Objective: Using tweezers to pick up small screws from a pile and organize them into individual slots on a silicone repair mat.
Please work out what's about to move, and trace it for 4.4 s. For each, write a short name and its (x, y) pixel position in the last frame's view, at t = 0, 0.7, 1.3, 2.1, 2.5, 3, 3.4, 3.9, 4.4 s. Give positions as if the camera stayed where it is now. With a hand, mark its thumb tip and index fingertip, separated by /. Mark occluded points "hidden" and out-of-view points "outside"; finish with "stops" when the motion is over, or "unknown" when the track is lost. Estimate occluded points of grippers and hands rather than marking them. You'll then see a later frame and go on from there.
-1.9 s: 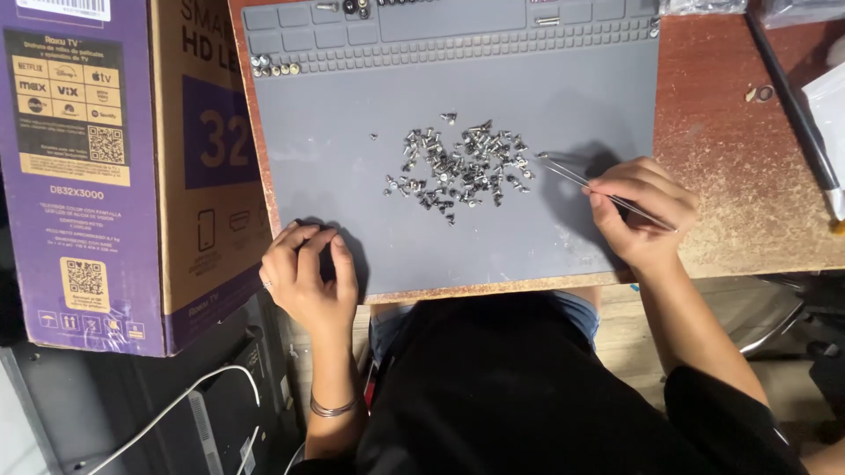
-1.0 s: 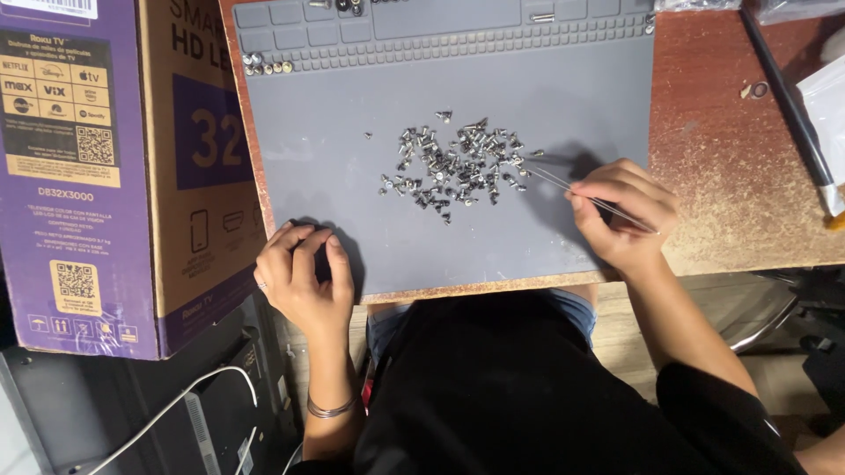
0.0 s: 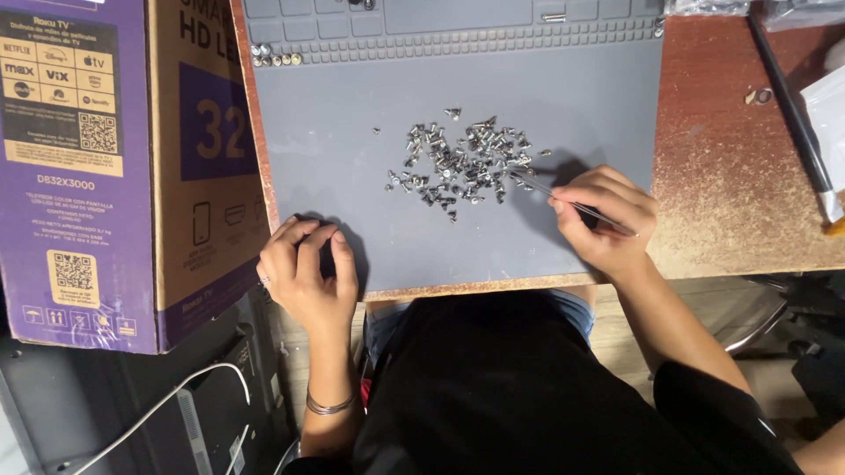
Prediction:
metal tweezers: (576, 205) (582, 211) (558, 215) (498, 201) (489, 212) (559, 158) (571, 162) (569, 168) (577, 170)
right hand: (552, 193)/(551, 195) (554, 200)/(558, 204) (524, 201)/(525, 201) (483, 195)/(480, 192) (473, 204)/(472, 204) (557, 160)/(552, 160) (568, 158)/(554, 154) (563, 164)/(555, 160) (568, 167)/(566, 166)

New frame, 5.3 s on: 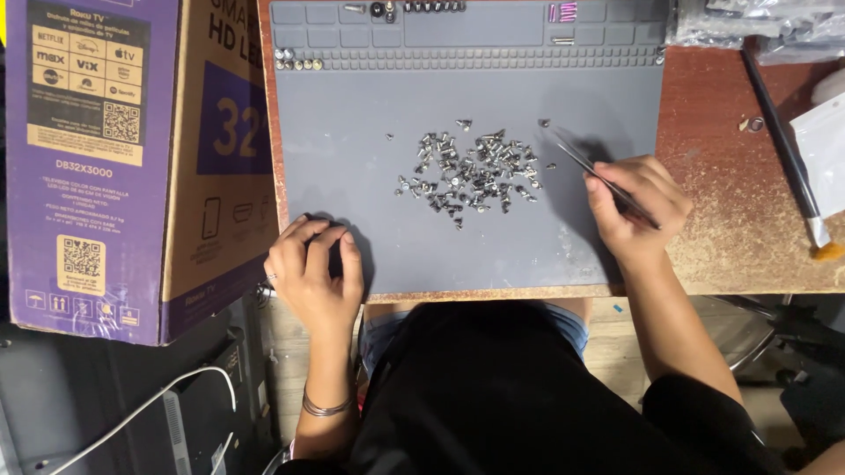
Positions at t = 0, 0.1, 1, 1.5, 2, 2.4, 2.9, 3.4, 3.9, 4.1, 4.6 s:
metal tweezers: (603, 179) (605, 184) (592, 192) (598, 195) (601, 193) (604, 190) (607, 199) (586, 228) (581, 248) (580, 246) (579, 233)
right hand: (586, 174)/(593, 171) (584, 175)/(593, 172) (573, 178)/(576, 181) (578, 181)/(581, 183) (582, 179)/(583, 181) (584, 174)/(586, 177) (588, 188)/(591, 188) (562, 215)/(565, 222) (570, 231)/(566, 240) (568, 233)/(565, 240) (561, 219)/(562, 225)

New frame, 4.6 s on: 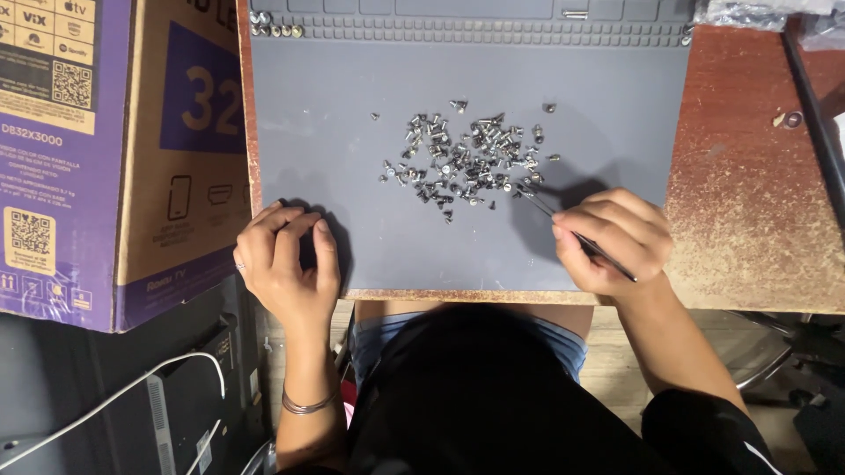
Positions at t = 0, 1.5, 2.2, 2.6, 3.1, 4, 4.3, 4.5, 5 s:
metal tweezers: (577, 234) (550, 236) (544, 231) (541, 231) (546, 231) (540, 229) (543, 228) (543, 231) (508, 242)
right hand: (556, 217)/(558, 224) (536, 228)/(531, 227) (531, 225)/(527, 224) (528, 224)/(522, 223) (529, 223)/(525, 222) (522, 222)/(518, 219) (524, 222)/(522, 219) (523, 226)/(523, 221) (488, 233)/(487, 227)

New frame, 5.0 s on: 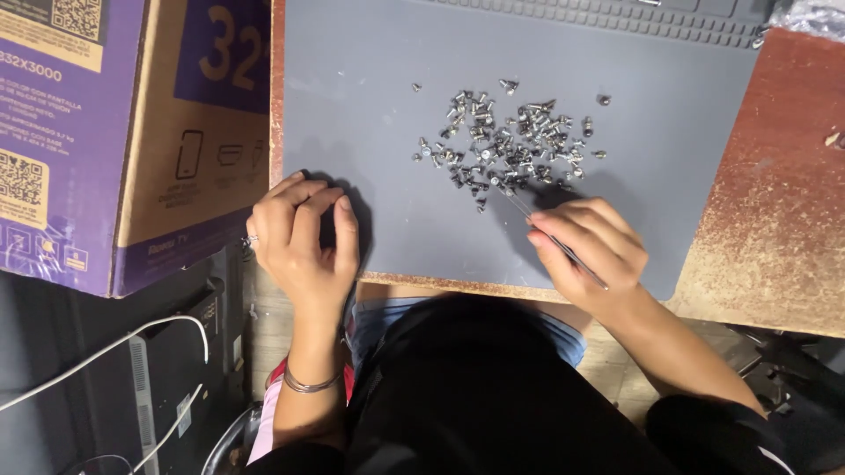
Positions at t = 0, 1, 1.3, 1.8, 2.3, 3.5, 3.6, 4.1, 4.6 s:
metal tweezers: (552, 237) (545, 249) (551, 249) (545, 258) (542, 268) (535, 271) (535, 272) (539, 248) (539, 238)
right hand: (532, 226)/(531, 219) (528, 239)/(525, 237) (536, 239)/(535, 238) (531, 252)/(530, 250) (530, 261)/(527, 260) (523, 266)/(518, 263) (524, 268)/(519, 266) (518, 240)/(518, 238) (520, 230)/(523, 231)

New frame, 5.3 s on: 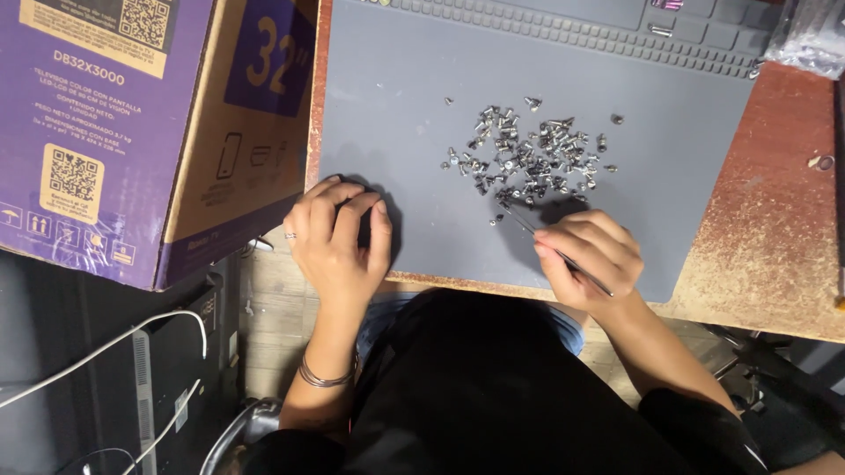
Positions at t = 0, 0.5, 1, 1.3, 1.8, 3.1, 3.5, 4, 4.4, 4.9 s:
metal tweezers: (556, 249) (558, 258) (556, 251) (649, 250) (807, 133) (807, 141) (582, 257) (539, 243) (537, 253) (537, 244)
small silver screw: (500, 195) (500, 195) (501, 200) (617, 188) (780, 64) (756, 74) stops
right hand: (537, 239)/(539, 240) (540, 248)/(542, 248) (540, 242)/(537, 239) (618, 227)/(614, 226) (802, 120)/(801, 114) (804, 126)/(800, 116) (561, 237)/(563, 235) (519, 228)/(519, 227) (520, 233)/(519, 233) (524, 232)/(524, 233)

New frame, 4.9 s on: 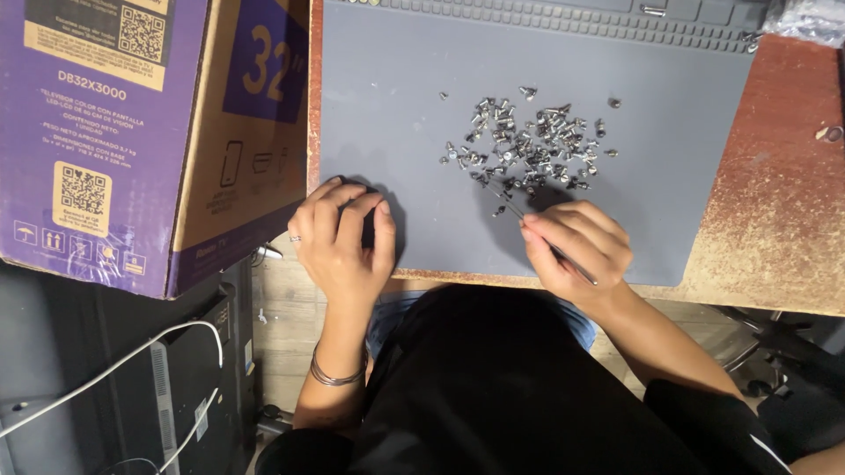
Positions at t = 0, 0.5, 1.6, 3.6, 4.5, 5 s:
metal tweezers: (537, 232) (544, 229) (550, 244) (565, 243) (561, 242) (559, 248)
right hand: (523, 221)/(524, 222) (525, 213)/(526, 214) (528, 223)/(528, 226) (549, 234)/(550, 235) (542, 229)/(541, 229) (540, 236)/(540, 237)

